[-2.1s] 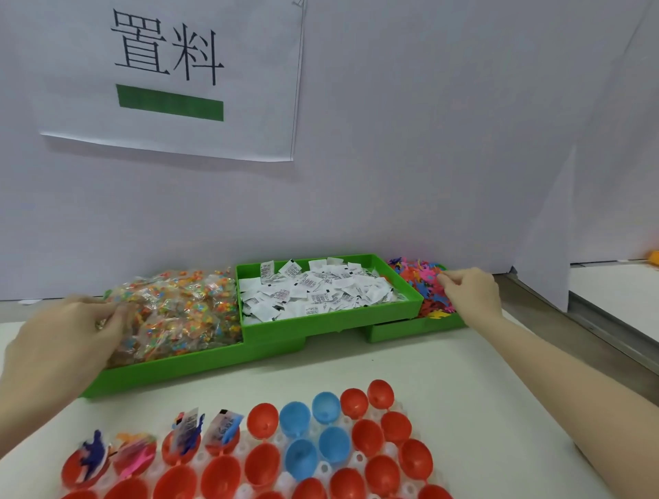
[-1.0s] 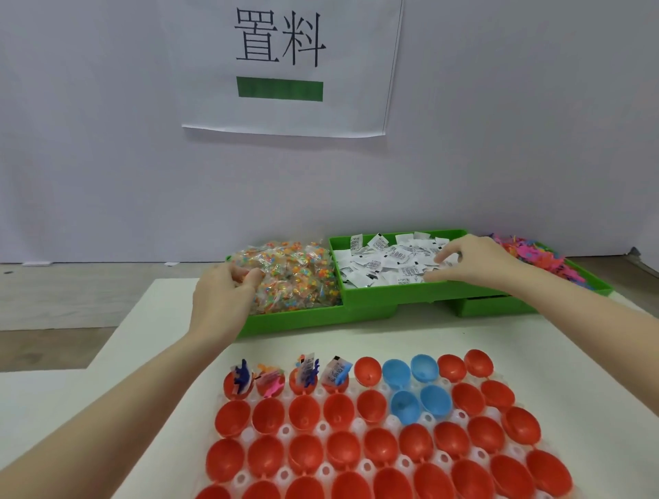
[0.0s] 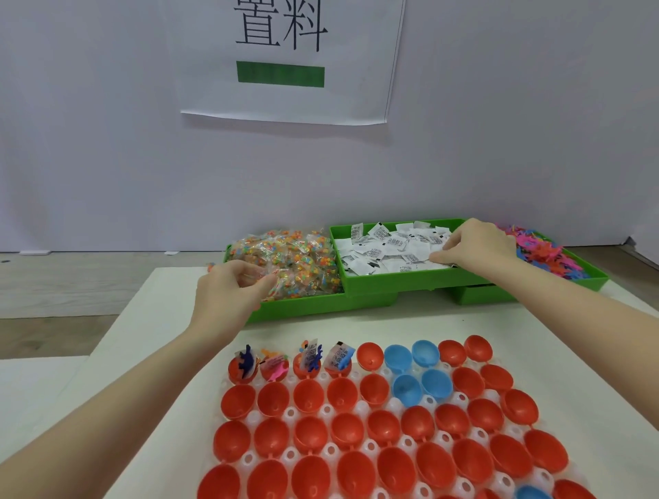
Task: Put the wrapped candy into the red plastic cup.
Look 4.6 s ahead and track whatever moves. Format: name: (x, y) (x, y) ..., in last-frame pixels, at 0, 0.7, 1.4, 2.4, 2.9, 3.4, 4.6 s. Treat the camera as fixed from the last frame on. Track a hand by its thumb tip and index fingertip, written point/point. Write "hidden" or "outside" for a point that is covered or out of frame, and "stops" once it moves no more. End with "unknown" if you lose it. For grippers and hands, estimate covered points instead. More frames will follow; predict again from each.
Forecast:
blue toy figure: hidden hidden hidden (498, 389) (433, 406) (382, 297) (362, 345)
small white printed packet: (438, 253) (459, 224) (394, 270) (404, 375) (421, 395) (369, 293) hidden
clear-wrapped candy: (262, 280) (257, 287) (338, 308) (416, 405) hidden hidden hidden
left hand: (275, 267)/(266, 269) (269, 285)/(259, 274) (337, 298)/(341, 303) (419, 388)/(429, 399) (419, 369)/(448, 368) (371, 284)/(350, 269) (388, 372)/(372, 332)
right hand: (428, 253)/(446, 251) (467, 216)/(474, 237) (390, 268)/(395, 276) (480, 335)/(406, 339) (410, 351)/(351, 345) (355, 274)/(352, 275) (355, 352)/(356, 343)

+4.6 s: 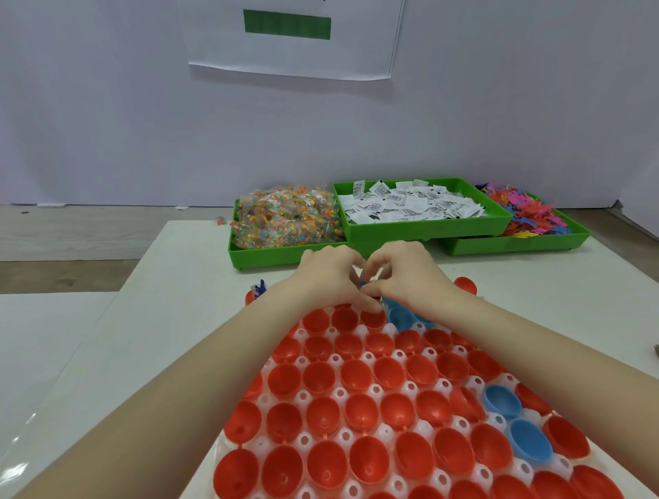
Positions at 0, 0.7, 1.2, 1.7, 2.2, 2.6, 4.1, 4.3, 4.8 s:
blue toy figure: (362, 282) (368, 296) stops
blue toy figure: hidden hidden hidden hidden hidden hidden hidden (544, 216) (504, 211)
clear-wrapped candy: hidden hidden hidden hidden hidden hidden hidden (256, 222) (273, 223)
left hand: (384, 305)/(371, 275) (385, 303)/(365, 270) (293, 194)/(288, 205) (267, 226)/(249, 216) (266, 218)/(226, 222) (265, 232)/(225, 242) (267, 221)/(256, 225) (256, 222)/(254, 221) (283, 218)/(271, 210)
right hand: (356, 288)/(357, 281) (383, 280)/(368, 269) (515, 198)/(512, 192) (498, 233)/(505, 217) (533, 207)/(530, 208) (544, 229)/(544, 223) (548, 208)/(545, 218) (542, 208)/(553, 215) (457, 183)/(466, 196)

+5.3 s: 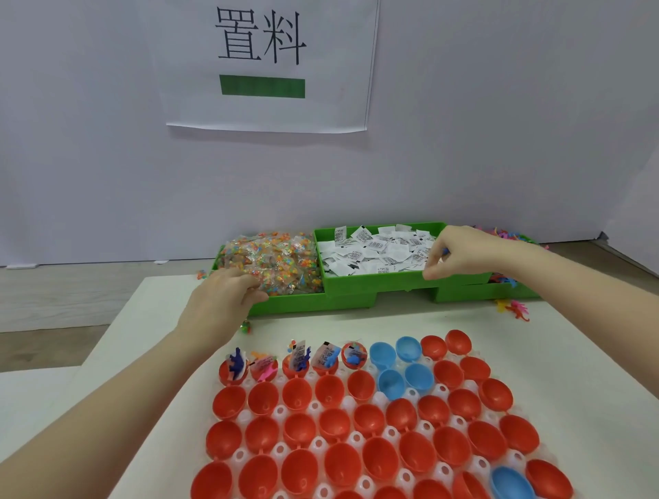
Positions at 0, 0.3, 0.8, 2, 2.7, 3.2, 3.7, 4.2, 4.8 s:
blue toy figure: (446, 252) hidden hidden (435, 282) (419, 302) (399, 273) (385, 341) hidden hidden
small white printed packet: hidden (439, 262) (429, 227) (388, 307) (397, 297) (388, 275) (375, 335) (378, 344) (382, 354)
clear-wrapped candy: (255, 282) (246, 283) (248, 258) hidden (410, 325) (393, 293) (391, 346) hidden hidden
left hand: (263, 284)/(257, 280) (247, 288)/(248, 290) (242, 248)/(245, 237) (393, 303)/(394, 293) (403, 309)/(418, 297) (394, 278)/(401, 258) (402, 369)/(380, 316) (398, 367)/(373, 331) (404, 366)/(376, 313)
right hand: (422, 273)/(434, 276) (423, 258)/(426, 258) (433, 220)/(432, 224) (415, 296)/(396, 250) (416, 291)/(408, 282) (391, 266)/(383, 257) (383, 331)/(382, 329) (379, 348)/(364, 343) (419, 281)/(425, 282)

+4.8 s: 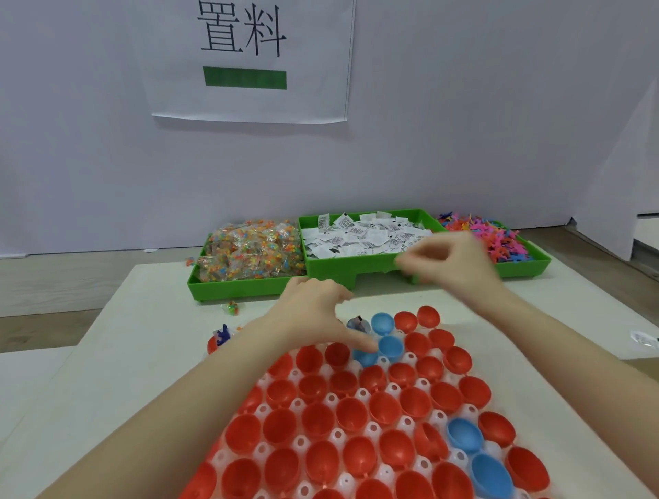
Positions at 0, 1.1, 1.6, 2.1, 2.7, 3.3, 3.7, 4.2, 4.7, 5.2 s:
orange toy figure: hidden (507, 225) hidden hidden hidden hidden (408, 259) (407, 274) (387, 277) (385, 298)
small white printed packet: hidden hidden hidden (433, 226) (370, 230) (370, 266) (401, 259) (404, 271) (387, 271) (381, 307)
clear-wrapped candy: hidden (227, 248) (237, 244) (267, 250) (363, 266) (391, 276) (416, 285) (410, 291) hidden hidden
left hand: (378, 335)/(356, 290) (228, 244)/(220, 237) (238, 238)/(241, 233) (268, 236)/(270, 233) (352, 256)/(363, 261) (374, 266)/(383, 266) (413, 271)/(420, 259) (406, 274)/(428, 270) (393, 269)/(376, 248) (403, 334)/(390, 296)
right hand: (393, 258)/(397, 259) (502, 219)/(497, 219) (421, 244)/(460, 235) (432, 207)/(446, 225) (366, 228)/(370, 225) (423, 229)/(390, 210) (415, 237)/(385, 219) (415, 260)/(395, 242) (378, 273)/(387, 275) (377, 311)/(386, 310)

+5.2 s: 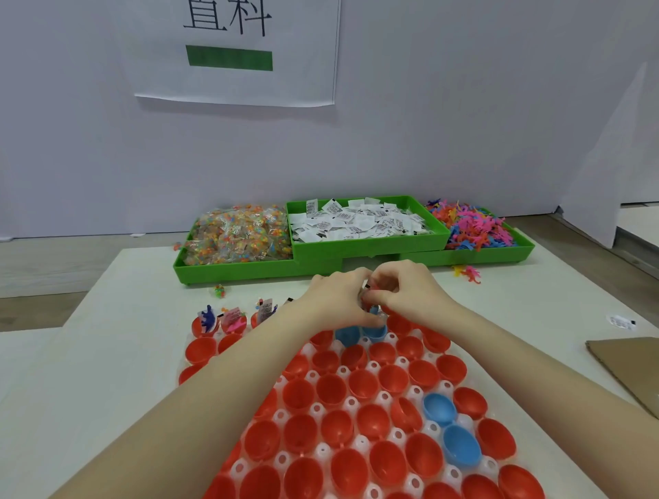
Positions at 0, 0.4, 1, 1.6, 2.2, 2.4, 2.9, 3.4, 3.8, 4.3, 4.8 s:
orange toy figure: (369, 284) (368, 298) stops
orange toy figure: hidden hidden hidden hidden hidden hidden hidden (495, 218) (498, 202) hidden hidden
clear-wrapped candy: hidden hidden hidden hidden hidden hidden hidden hidden (220, 246) (213, 235) (207, 232)
left hand: (385, 317)/(374, 281) (384, 321)/(367, 284) (384, 321)/(373, 278) (377, 320)/(362, 290) (377, 314)/(361, 296) (384, 312)/(358, 297) (225, 232)/(204, 248) (223, 242)/(203, 268) (225, 247)/(210, 266) (204, 229)/(203, 252) (212, 221)/(220, 232)
right hand: (360, 295)/(368, 294) (365, 301)/(369, 301) (359, 303)/(363, 292) (363, 303)/(363, 302) (362, 308)/(371, 311) (368, 308)/(375, 303) (458, 236)/(476, 241) (475, 219)/(495, 204) (501, 205)/(496, 197) (408, 228)/(395, 219) (399, 195)/(408, 206)

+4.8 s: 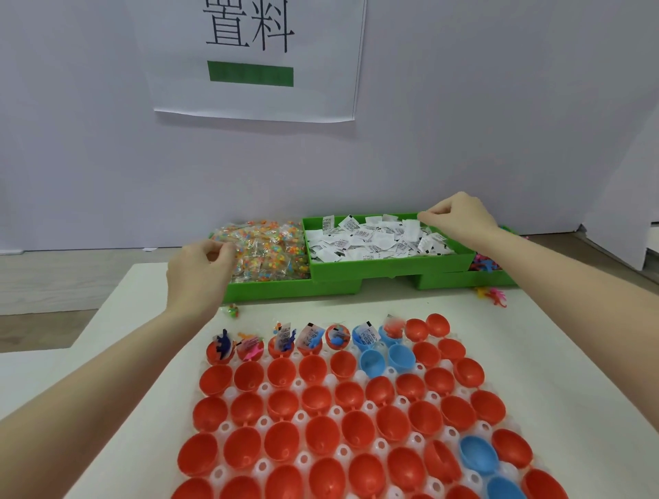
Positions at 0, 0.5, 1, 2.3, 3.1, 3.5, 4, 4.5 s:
orange toy figure: hidden hidden hidden hidden (442, 280) (440, 302) (429, 279) (416, 320)
small white printed packet: hidden hidden (405, 242) (363, 283) (399, 305) (450, 323) (420, 314) (409, 311)
clear-wrapped candy: (223, 250) (233, 256) (249, 260) (364, 297) hidden hidden hidden hidden
left hand: (229, 238)/(236, 249) (240, 240)/(249, 253) (255, 243)/(258, 249) (363, 283)/(377, 286) (392, 292)/(413, 305) (451, 307)/(479, 303) (441, 289)/(426, 262) (437, 345)/(415, 302)
right hand: (421, 213)/(429, 224) (394, 252)/(408, 246) (394, 235)/(404, 237) (379, 279)/(354, 293) (447, 269)/(403, 262) (447, 297)/(398, 282) (429, 290)/(421, 276) (418, 316)/(407, 311)

